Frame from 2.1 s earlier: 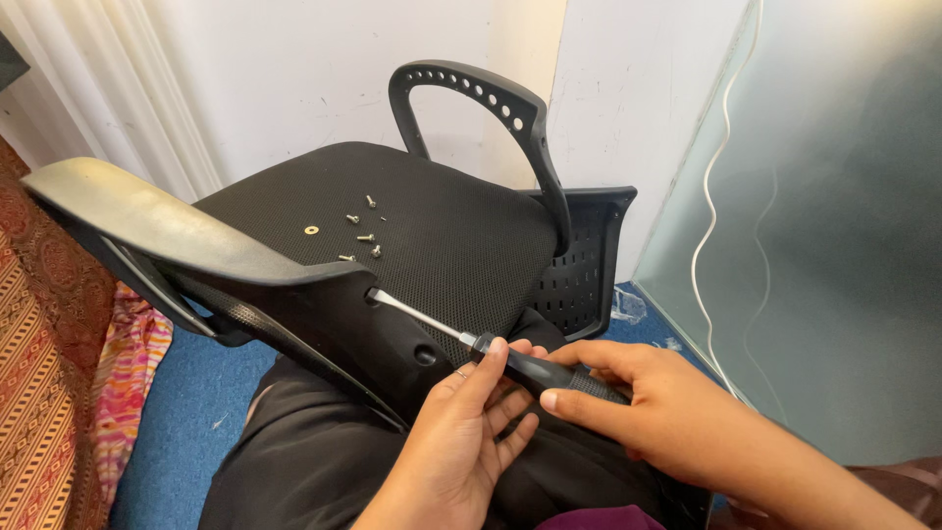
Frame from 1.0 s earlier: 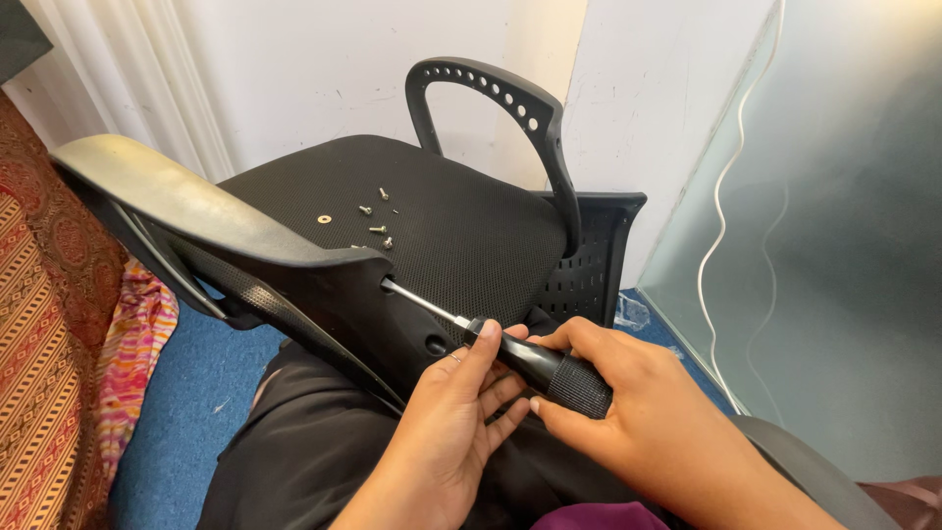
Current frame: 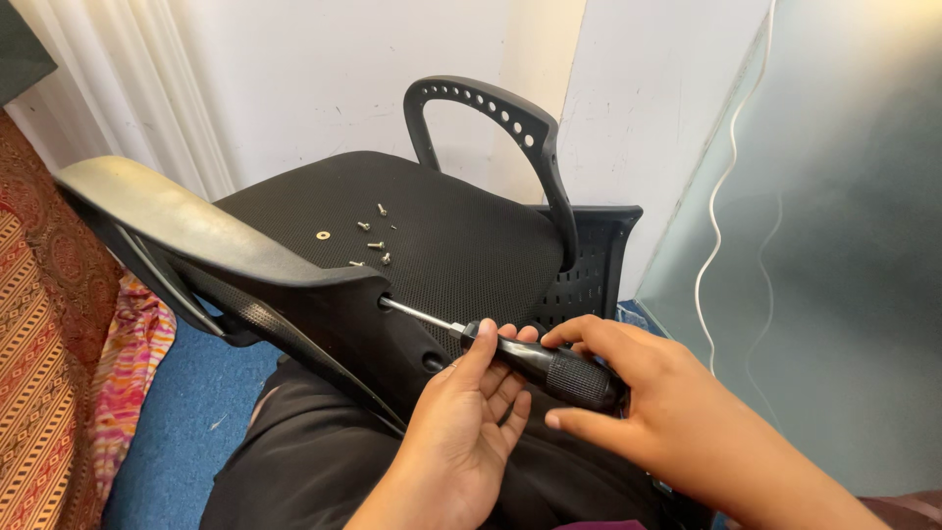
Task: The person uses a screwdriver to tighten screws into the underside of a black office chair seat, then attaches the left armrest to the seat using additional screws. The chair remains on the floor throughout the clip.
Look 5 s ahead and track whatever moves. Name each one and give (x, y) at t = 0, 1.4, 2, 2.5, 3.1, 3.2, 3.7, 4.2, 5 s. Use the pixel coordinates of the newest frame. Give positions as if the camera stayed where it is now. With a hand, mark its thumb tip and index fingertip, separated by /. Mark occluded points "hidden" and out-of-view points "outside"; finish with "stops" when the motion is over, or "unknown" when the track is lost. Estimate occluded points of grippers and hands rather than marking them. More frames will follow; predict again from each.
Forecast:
black-handled flathead screwdriver: (500, 347) (517, 330) (511, 323) (503, 324) (498, 336) (497, 336) (491, 340) (497, 335) (497, 334)
left hand: (482, 318)/(513, 334) (503, 311)/(527, 323) (491, 298)/(530, 311) (482, 300)/(518, 304) (483, 314)/(524, 319) (484, 322)/(520, 325) (489, 324)/(519, 332) (477, 313)/(518, 322) (479, 319)/(516, 331)
right hand: (541, 418)/(543, 341) (563, 356)/(565, 349) (568, 324)/(572, 337) (555, 378)/(543, 303) (550, 384)/(562, 334) (532, 396)/(532, 304) (529, 349)/(541, 360) (551, 358)/(551, 343) (548, 348)/(565, 375)

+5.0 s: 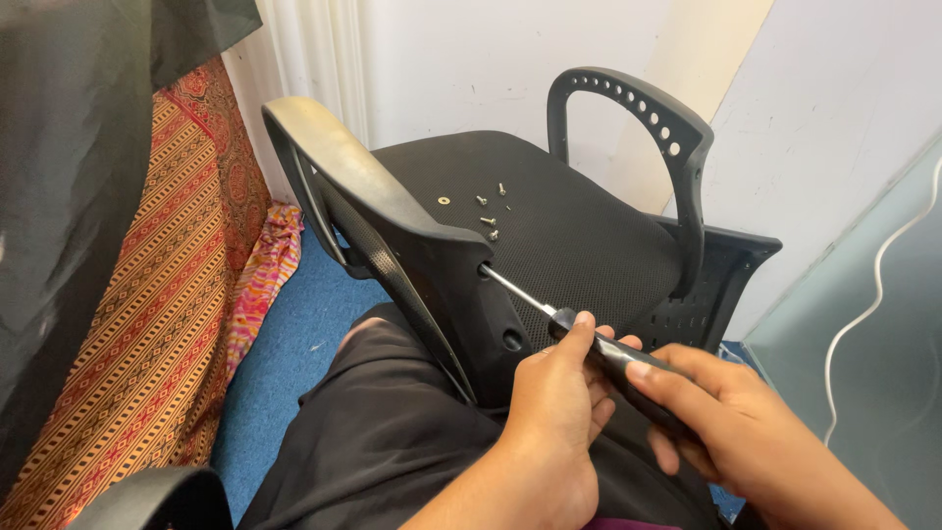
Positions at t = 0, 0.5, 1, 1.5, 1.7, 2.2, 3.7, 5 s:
black-handled flathead screwdriver: (589, 339) (586, 346) (589, 337) (593, 339) (585, 341) (579, 353) (575, 358) (568, 362)
left hand: (577, 319)/(611, 340) (568, 310)/(605, 330) (574, 300)/(616, 327) (577, 309)/(608, 336) (572, 313)/(607, 342) (572, 322)/(606, 354) (553, 322)/(582, 346) (560, 322)/(587, 352)
right hand: (639, 366)/(651, 399) (611, 428)/(626, 357) (618, 387)/(629, 356) (640, 367)/(653, 392) (601, 409)/(623, 354) (628, 375)/(611, 420) (629, 373)/(619, 471) (594, 442)/(614, 405)

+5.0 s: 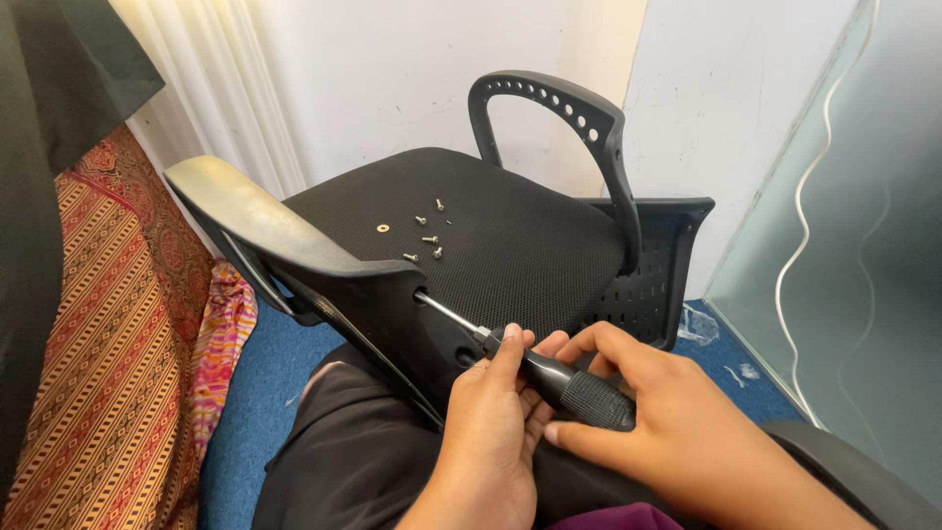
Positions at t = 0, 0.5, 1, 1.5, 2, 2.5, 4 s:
black-handled flathead screwdriver: (524, 361) (529, 357) (535, 350) (553, 345) (619, 291) (550, 288) (534, 281)
black office chair with armrests: (439, 241) (439, 241) (439, 241) (439, 241) (439, 241) (444, 219) (445, 236)
left hand: (508, 323)/(542, 346) (509, 317)/(545, 338) (524, 312)/(564, 341) (553, 322)/(578, 354) (398, 301)/(408, 315) (391, 254)/(317, 217) (261, 271)/(198, 209)
right hand: (560, 435)/(576, 393) (585, 363)/(573, 410) (593, 349)/(568, 404) (580, 387)/(589, 364) (662, 307)/(652, 316) (587, 290)/(584, 307) (552, 284)/(549, 294)

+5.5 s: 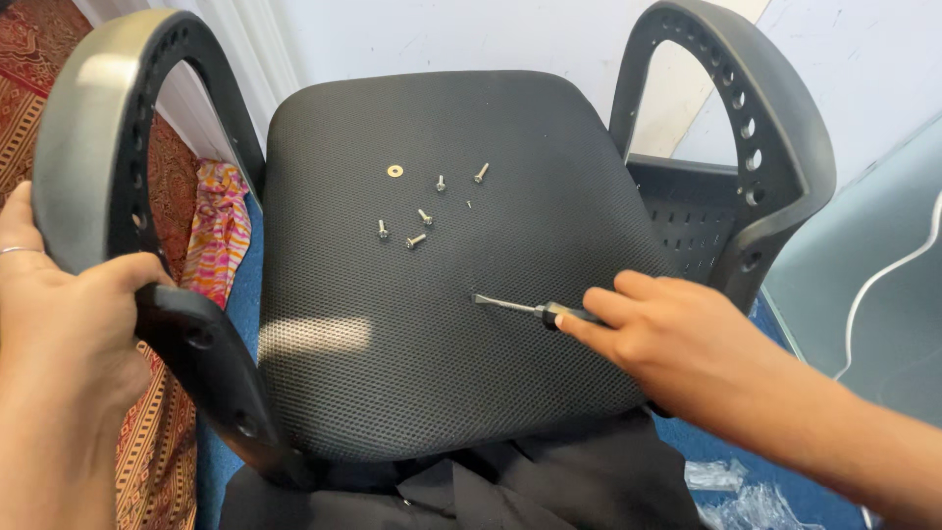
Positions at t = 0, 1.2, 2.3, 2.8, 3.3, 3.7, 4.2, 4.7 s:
black-handled flathead screwdriver: (571, 317) (525, 213) (311, 289) (521, 286) (540, 281) (535, 299) (529, 319) (580, 308)
black office chair with armrests: (449, 243) (458, 251) (463, 256) (458, 261) (459, 259) (458, 261) (473, 260) (474, 258)
left hand: (167, 271)/(68, 173) (69, 186)/(25, 171) (82, 178)/(88, 194) (111, 200)/(79, 201) (126, 256)/(122, 257) (119, 271)/(147, 282) (221, 357)/(202, 360) (182, 247)/(209, 248)
right hand: (635, 352)/(561, 313) (577, 255)/(566, 227) (370, 326)/(362, 290) (551, 314)/(563, 286) (573, 312)/(578, 292) (567, 327)/(577, 306) (559, 347)/(572, 327) (589, 365)/(609, 328)

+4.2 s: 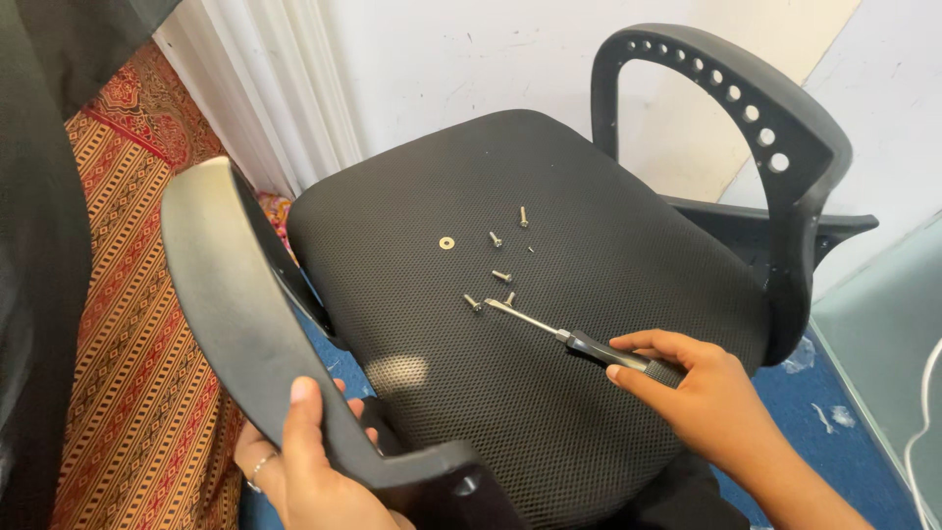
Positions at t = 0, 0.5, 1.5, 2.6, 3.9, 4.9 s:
black-handled flathead screwdriver: (583, 344) (640, 331) (615, 374) (574, 312) stops
left hand: (299, 391)/(276, 394) (262, 290)/(281, 288) (253, 244)/(262, 235) (343, 505)/(347, 502) (372, 461)/(382, 468) (366, 359)/(334, 334)
right hand: (610, 369)/(619, 349) (640, 386)/(656, 349) (602, 422)/(618, 381) (743, 463)/(757, 467) (787, 385)/(790, 381) (655, 306)/(654, 288)

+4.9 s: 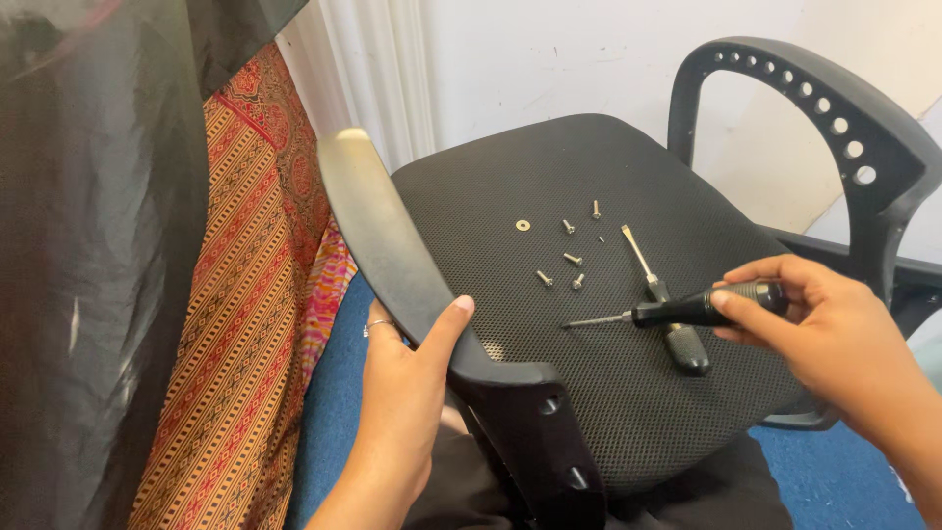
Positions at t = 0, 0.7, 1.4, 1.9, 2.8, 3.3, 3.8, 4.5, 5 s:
black-handled Phillips screwdriver: (671, 311) (614, 383) (549, 317) (514, 302) (499, 314) (465, 300) (476, 299) (475, 322) (477, 313)
black office chair with armrests: (586, 274) (587, 276) (586, 269) (576, 270) (591, 278) (604, 281) stops
left hand: (461, 301)/(429, 285) (382, 253)/(375, 256) (374, 263)/(302, 181) (397, 274)/(307, 242) (401, 295)/(345, 280) (406, 292)/(324, 277) (405, 293)/(327, 280) stops
right hand: (721, 297)/(721, 284) (639, 425)/(642, 394) (578, 355)/(579, 333) (538, 334)/(536, 310) (536, 341)/(522, 305) (494, 327)/(490, 301) (491, 324)/(492, 306) (499, 349)/(486, 333) (507, 335)/(495, 308)

